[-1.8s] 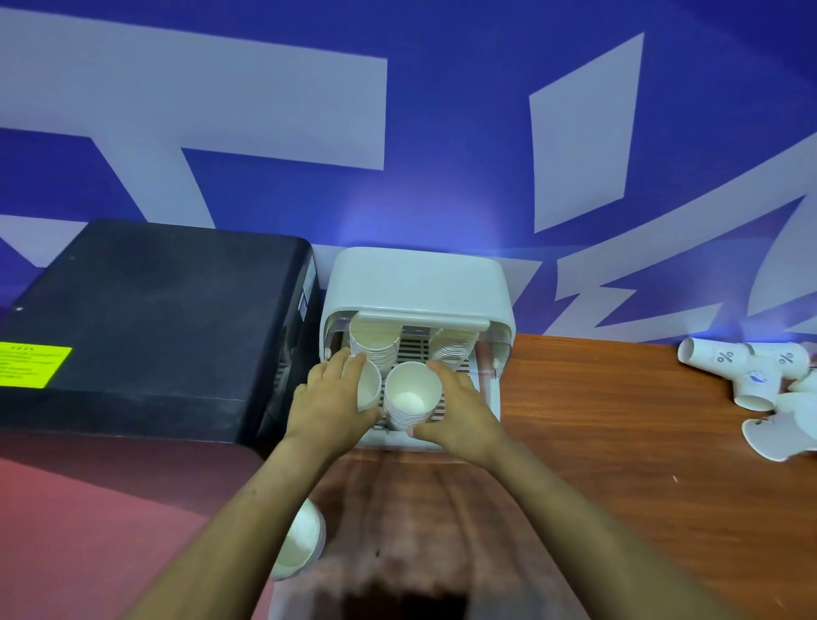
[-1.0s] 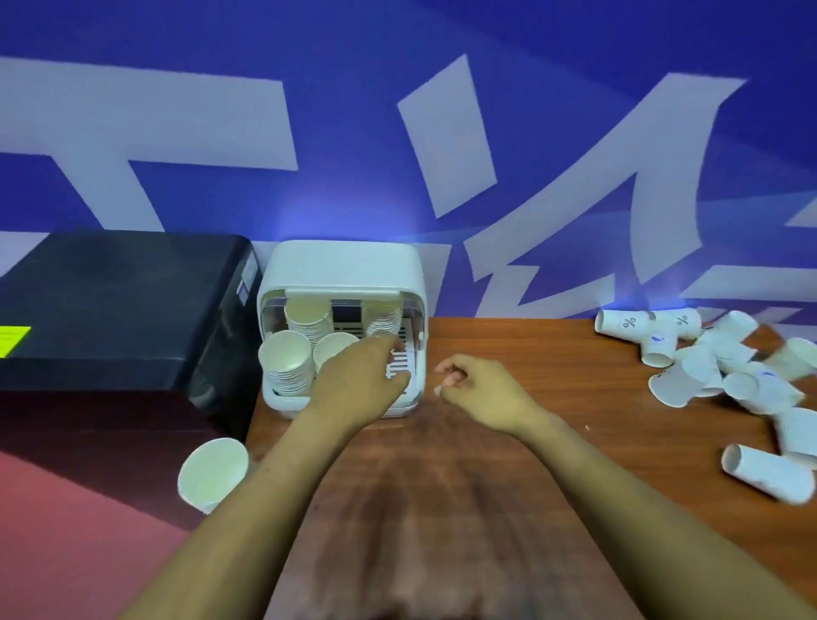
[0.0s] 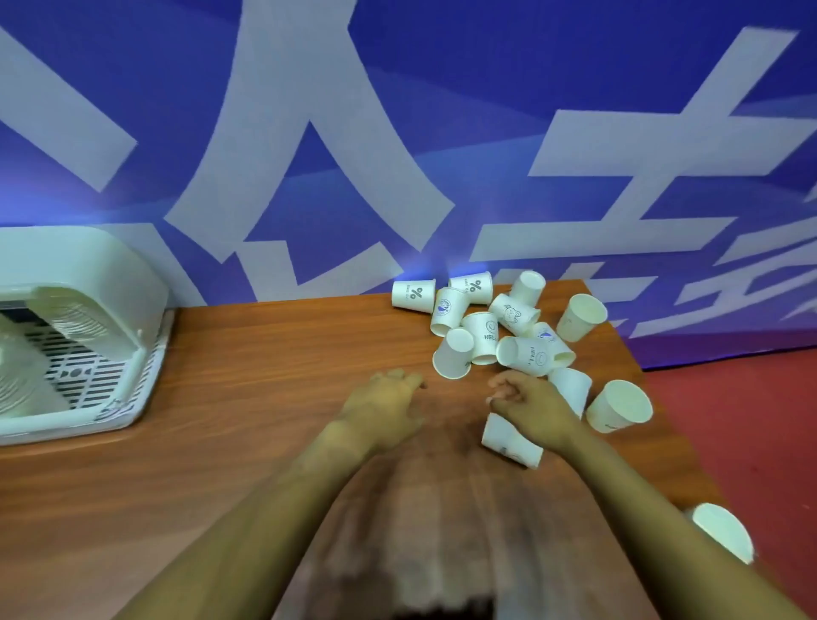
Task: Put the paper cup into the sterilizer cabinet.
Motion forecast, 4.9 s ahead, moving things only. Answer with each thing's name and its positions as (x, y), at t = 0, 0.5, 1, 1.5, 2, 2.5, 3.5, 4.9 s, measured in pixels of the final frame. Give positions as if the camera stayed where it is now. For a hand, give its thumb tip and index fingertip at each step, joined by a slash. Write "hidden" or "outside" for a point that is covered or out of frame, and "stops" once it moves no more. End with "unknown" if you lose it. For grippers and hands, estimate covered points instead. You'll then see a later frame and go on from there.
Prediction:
white paper cup with small print: (512, 440) (532, 449) (534, 450) (501, 396) (332, 386) (212, 406) outside outside
HELLO smiley paper cup: (569, 389) (563, 398) (557, 401) (562, 395) (422, 387) (305, 388) outside (12, 371)
left hand: (425, 413)/(428, 376) (530, 457)/(533, 405) (538, 461)/(538, 412) (528, 417)/(502, 358) (340, 418)/(318, 354) (216, 434)/(173, 388) outside outside
right hand: (487, 399)/(487, 387) (587, 372)/(581, 354) (581, 377)/(577, 376) (578, 369)/(580, 370) (403, 394)/(404, 337) (268, 413)/(273, 341) outside outside

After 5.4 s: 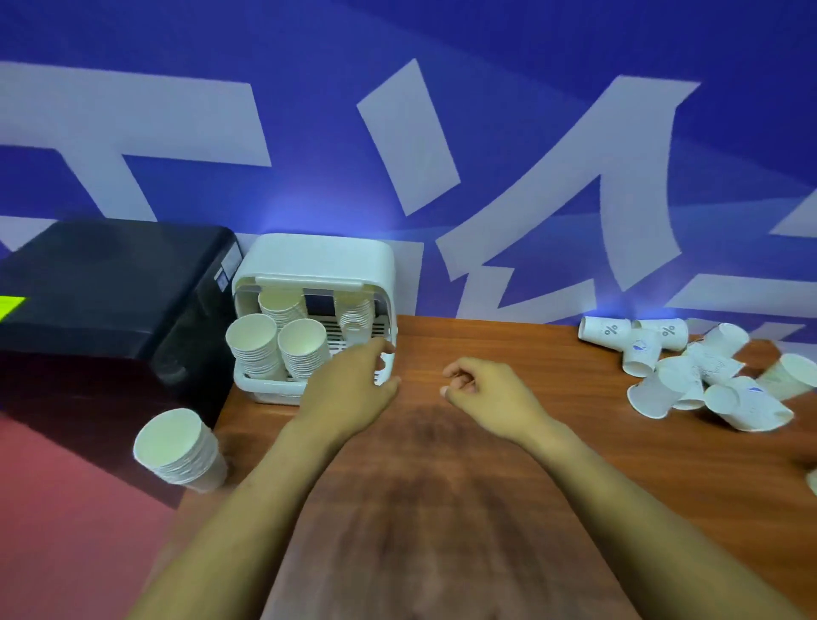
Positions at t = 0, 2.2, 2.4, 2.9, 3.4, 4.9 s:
white paper cup: hidden outside outside outside (742, 565) (319, 307)
HELLO smiley paper cup: hidden outside outside outside (675, 480) (406, 346)
left hand: (399, 373)/(397, 344) outside outside outside (636, 505)/(596, 440) (357, 351)/(355, 308)
right hand: (441, 388)/(441, 376) outside outside outside (680, 500)/(668, 419) (387, 347)/(410, 303)

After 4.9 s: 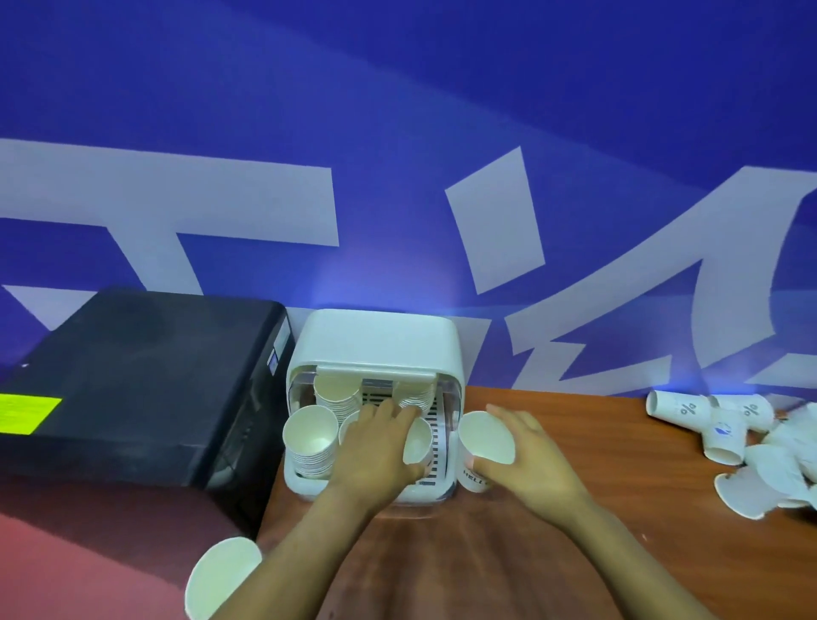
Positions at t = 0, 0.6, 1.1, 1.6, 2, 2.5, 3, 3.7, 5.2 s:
white paper cup: (417, 441) (444, 437) (429, 436) (429, 436) hidden hidden hidden hidden hidden
HELLO smiley paper cup: (483, 449) (497, 457) (475, 435) (433, 443) (427, 449) stops
percent-sign paper cup: (751, 490) (751, 490) (751, 490) (751, 490) (751, 490) (751, 490) (751, 490) (760, 481) (697, 476)
HELLO smiley paper cup: (776, 469) (776, 469) (776, 469) (776, 469) (776, 469) (776, 469) (776, 469) (775, 473) (791, 478)
left hand: (430, 458)/(423, 402) (441, 461)/(435, 417) (447, 446)/(439, 401) (406, 426)/(401, 384) (412, 427)/(409, 385) (518, 454)/(507, 410) (755, 500)/(727, 457) outside/(757, 444) (722, 514)/(688, 445)
right hand: (468, 458)/(486, 399) (484, 461)/(501, 410) (461, 451)/(475, 394) (418, 457)/(437, 406) (445, 464)/(454, 415) (579, 482)/(575, 453) (786, 485)/(768, 464) (786, 447)/(788, 429) (806, 466)/(797, 418)

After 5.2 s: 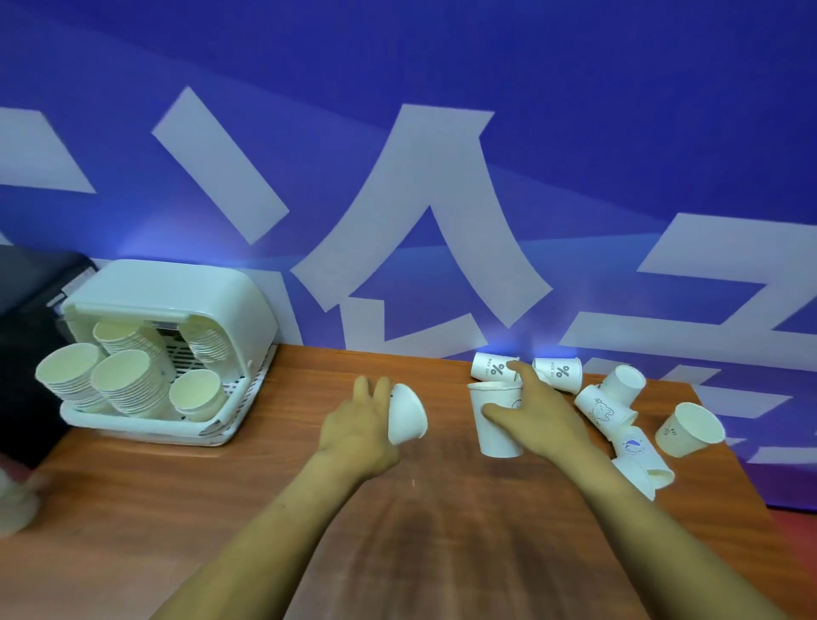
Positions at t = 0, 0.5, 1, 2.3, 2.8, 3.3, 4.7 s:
percent-sign paper cup: (405, 414) (207, 407) (142, 404) (173, 371) (146, 376) hidden hidden
HELLO smiley paper cup: (497, 418) (294, 411) (257, 399) (247, 381) (198, 365) (191, 381) (191, 387)
left hand: (397, 445)/(390, 383) (217, 450)/(205, 359) (153, 426)/(139, 356) (178, 386)/(183, 331) (129, 381)/(139, 329) (115, 364)/(128, 318) (410, 457)/(411, 423)
right hand: (486, 402)/(507, 361) (265, 399)/(311, 342) (224, 392)/(271, 331) (207, 391)/(251, 356) (156, 384)/(195, 338) (148, 392)/(209, 349) (463, 472)/(468, 458)

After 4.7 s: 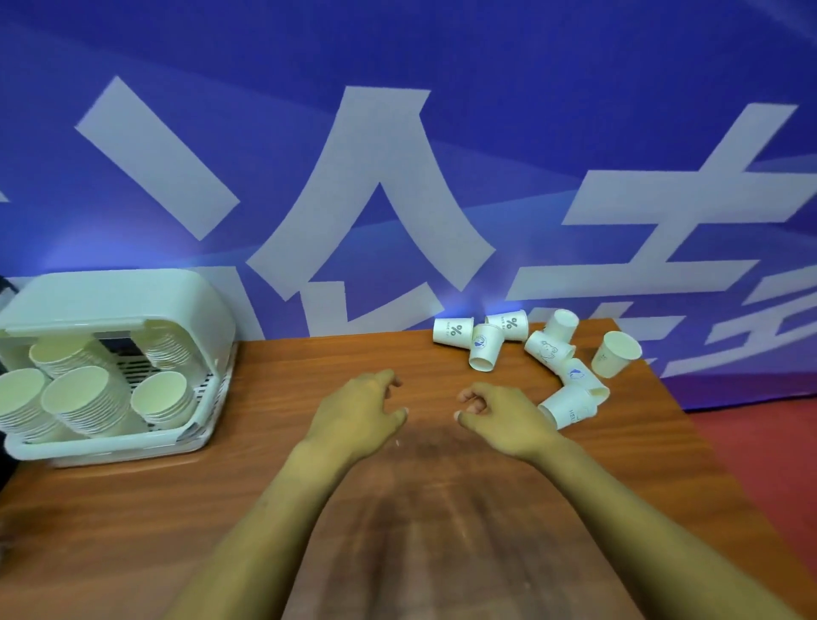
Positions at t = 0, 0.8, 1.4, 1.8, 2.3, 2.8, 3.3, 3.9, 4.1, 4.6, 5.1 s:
HELLO smiley paper cup: (567, 407) (567, 407) (578, 405) (571, 407) (546, 367) (427, 384) (307, 411) (194, 400) (125, 376) (150, 374) (164, 386)
blue-logo paper cup: (583, 380) (583, 380) (580, 383) (590, 384) (593, 353) (494, 383) (383, 399) (260, 390) (202, 387) (205, 387) (210, 379)
left hand: (409, 405)/(403, 378) (559, 392)/(541, 368) (598, 415)/(567, 379) (590, 413)/(559, 384) (571, 383)/(537, 346) (454, 394)/(414, 352) (319, 435)/(293, 376) (193, 405)/(178, 357) (111, 390)/(105, 330) (139, 384)/(133, 330) (148, 384)/(148, 336)
right hand: (454, 410)/(456, 400) (593, 370)/(589, 359) (576, 381)/(582, 385) (582, 381)/(588, 377) (589, 359)/(599, 337) (483, 389)/(504, 346) (377, 401)/(397, 343) (251, 388)/(285, 345) (193, 399)/(234, 336) (197, 392)/(234, 347) (206, 384)/(237, 336)

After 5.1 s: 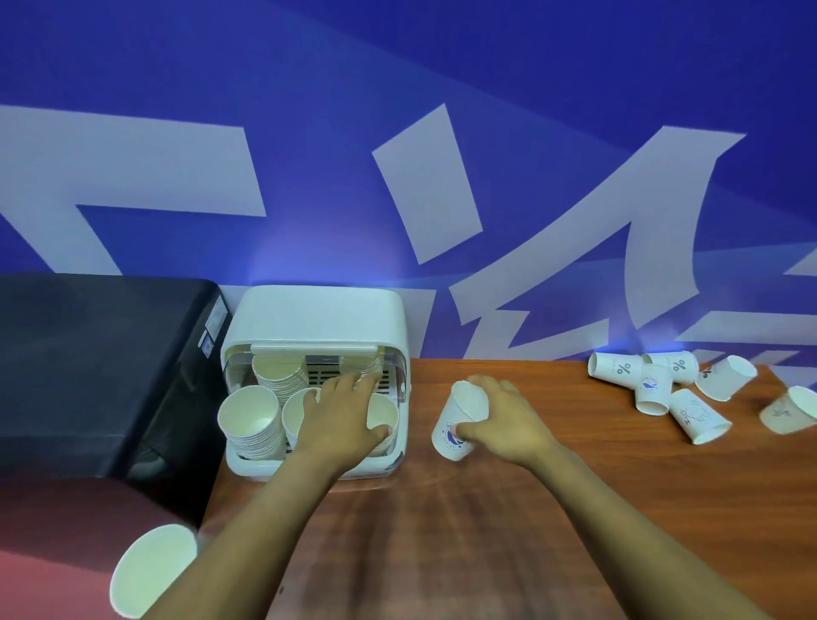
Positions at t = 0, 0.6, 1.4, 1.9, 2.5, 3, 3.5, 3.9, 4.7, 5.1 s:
blue-logo paper cup: (458, 421) (380, 395) hidden hidden hidden hidden hidden hidden hidden hidden
blue-logo paper cup: (652, 389) (652, 389) (652, 389) (652, 389) (652, 389) (657, 379) (637, 388) (663, 395) (588, 429) (508, 446)
paper cup with animal drawing: (698, 415) (698, 415) (698, 415) (698, 415) (698, 415) (665, 420) (658, 425) (686, 417) (628, 434) (557, 442)
left hand: (390, 420)/(377, 365) (355, 395)/(343, 349) (432, 423)/(425, 396) (657, 469)/(631, 437) (718, 430)/(689, 395) (710, 391)/(677, 356) (675, 387)/(655, 362) (720, 398)/(678, 356) (676, 473)/(617, 414) (579, 471)/(511, 435)
right hand: (454, 426)/(467, 373) (373, 416)/(384, 355) (474, 432)/(477, 430) (683, 471)/(681, 464) (742, 438)/(732, 422) (722, 419)/(716, 399) (707, 416)/(706, 413) (747, 415)/(733, 394) (700, 458)/(689, 411) (603, 469)/(608, 419)

